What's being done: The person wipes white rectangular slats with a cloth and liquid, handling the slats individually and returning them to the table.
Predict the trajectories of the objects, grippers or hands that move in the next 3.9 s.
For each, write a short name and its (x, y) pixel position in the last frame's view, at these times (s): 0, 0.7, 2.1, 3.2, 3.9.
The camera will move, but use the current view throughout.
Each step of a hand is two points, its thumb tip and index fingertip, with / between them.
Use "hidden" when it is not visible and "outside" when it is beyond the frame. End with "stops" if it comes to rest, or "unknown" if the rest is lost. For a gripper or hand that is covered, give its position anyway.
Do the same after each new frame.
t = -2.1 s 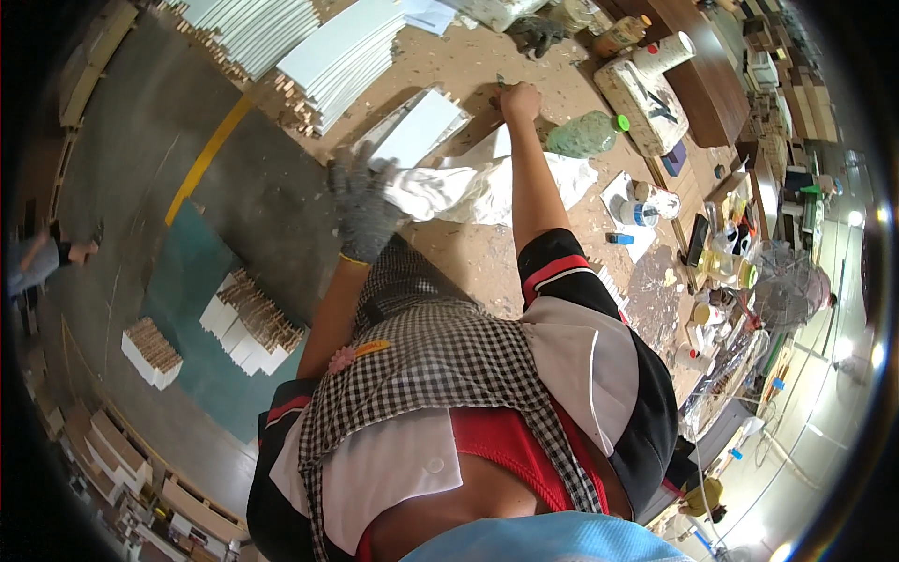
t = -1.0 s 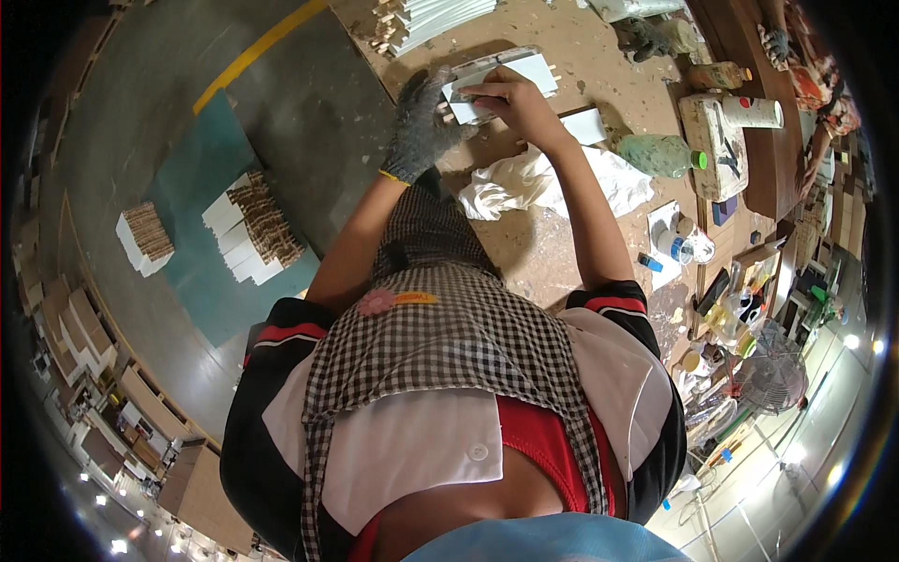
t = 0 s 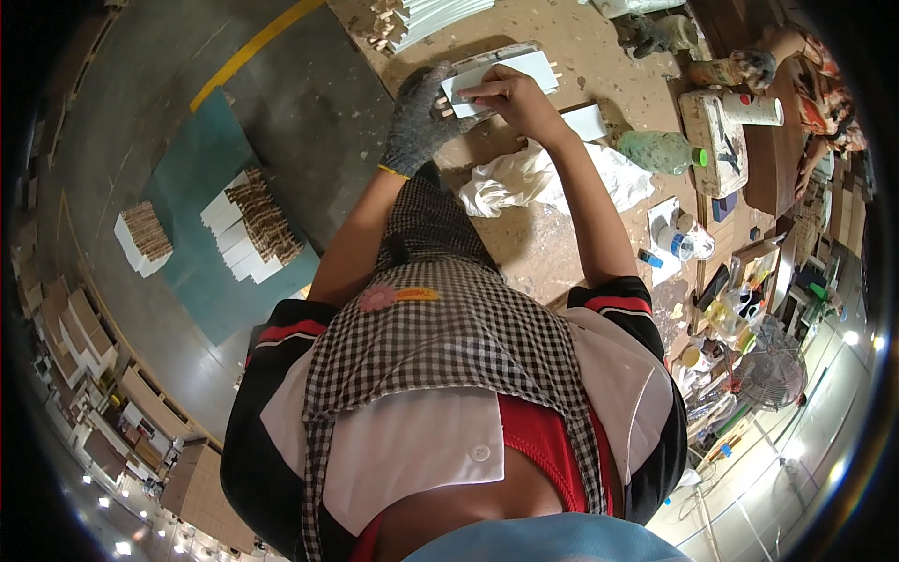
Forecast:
right hand: (479, 107)/(459, 92) (482, 109)/(461, 99) (484, 104)/(466, 93) (486, 139)/(466, 109) (487, 142)/(467, 110)

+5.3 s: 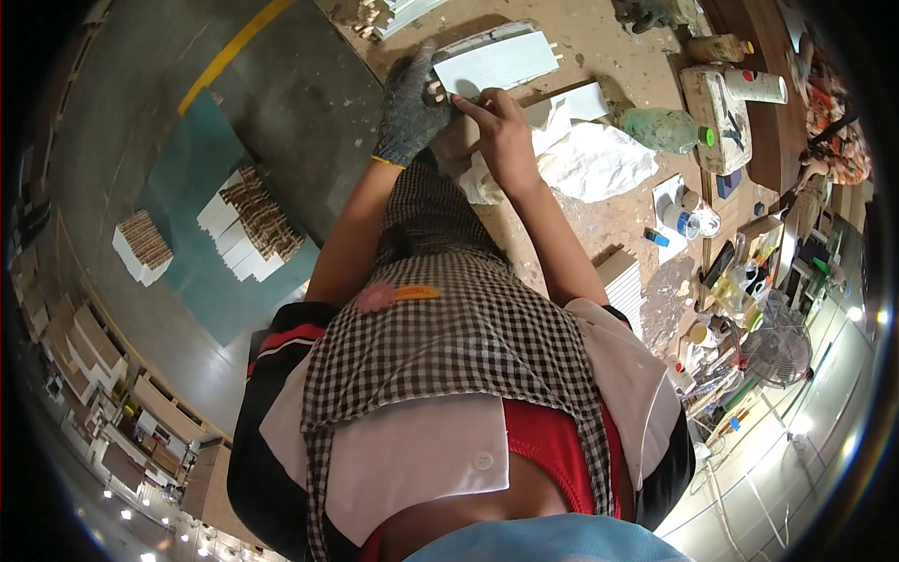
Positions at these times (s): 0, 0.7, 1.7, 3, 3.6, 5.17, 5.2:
white cloth: (579, 159) (579, 159) (579, 159) (579, 159) (579, 159) (568, 143) (574, 144)
left hand: (458, 100)/(434, 43) (457, 98)/(434, 42) (457, 101)/(434, 46) (455, 98)/(432, 44) (458, 107)/(428, 54) (423, 56)/(441, 49) (426, 52)/(447, 50)
right hand: (481, 127)/(457, 95) (485, 122)/(461, 99) (483, 119)/(458, 96) (479, 125)/(456, 96) (518, 88)/(507, 64) (467, 99)/(452, 81) (471, 98)/(457, 75)

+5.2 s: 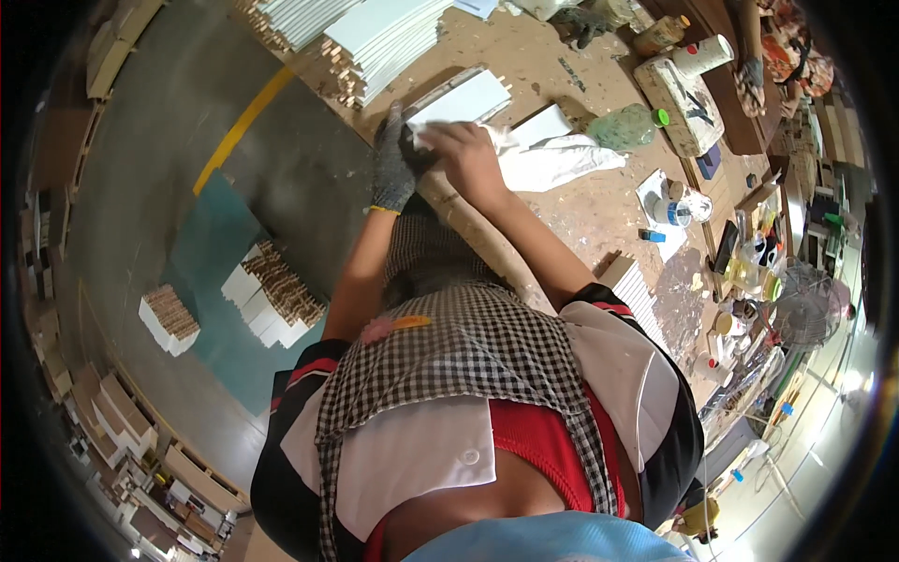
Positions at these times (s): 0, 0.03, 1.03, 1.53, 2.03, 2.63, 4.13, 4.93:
white cloth: (534, 163) (540, 163) (553, 142) (556, 186) (548, 194) stops
small bunch of white slats: (461, 104) (466, 103) (451, 112) outside (451, 95) (449, 119) stops
small blue stamp: (652, 236) (652, 236) (652, 236) (652, 236) (652, 236) (631, 194) (313, 4) (324, 4)
left hand: (397, 114)/(413, 106) (400, 111)/(419, 106) (438, 145)/(409, 104) (330, 66)/(357, 26) (404, 137)/(422, 120) (338, 144)/(331, 122) (386, 61)/(353, 38) (388, 61)/(354, 39)
right hand: (439, 145)/(423, 131) (443, 143)/(427, 125) (481, 84)/(490, 69) (540, 172)/(545, 170) (618, 212)/(616, 212) (642, 201)/(634, 176) (350, 8)/(322, 7) (362, 12)/(338, 7)

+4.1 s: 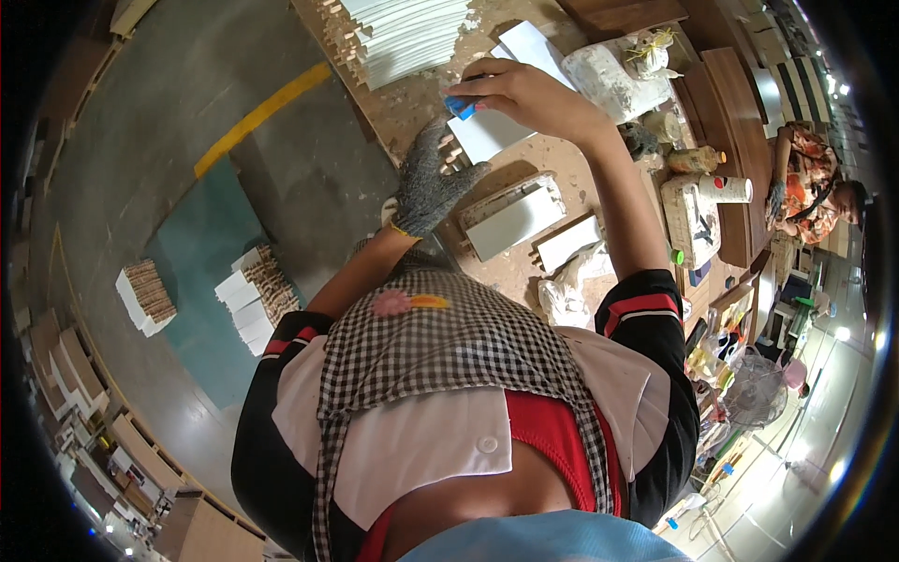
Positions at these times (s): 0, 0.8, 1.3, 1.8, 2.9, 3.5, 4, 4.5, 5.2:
white cloth: (569, 288) (569, 288) (569, 288) (569, 288) (569, 288) (569, 288) (569, 288) (575, 267) (561, 274)
small bunch of white slats: (513, 222) (513, 222) (513, 222) (513, 222) (525, 215) (522, 101) (510, 99) stops
single white slat: (567, 243) (567, 243) (567, 243) (567, 243) (567, 243) (567, 243) (567, 243) (561, 228) (532, 198)
small blue stamp: (461, 105) (467, 105) (607, 247) (607, 229) (593, 277) (592, 308) (651, 331) (653, 340) (653, 340)
left hand: (487, 167)/(454, 120) (488, 166)/(455, 122) (497, 237)/(505, 193) (510, 161)/(482, 93) (500, 247)/(515, 206) (502, 133)/(491, 80) (548, 175)/(562, 137) (535, 257)/(535, 219) (496, 232)/(496, 191)
right hand: (476, 105)/(448, 90) (482, 109)/(458, 90) (600, 257)/(609, 236) (598, 233)/(603, 210) (586, 284)/(590, 266) (582, 310)/(587, 292) (644, 327)/(652, 325) (554, 299)/(552, 284) (496, 239)/(497, 222)

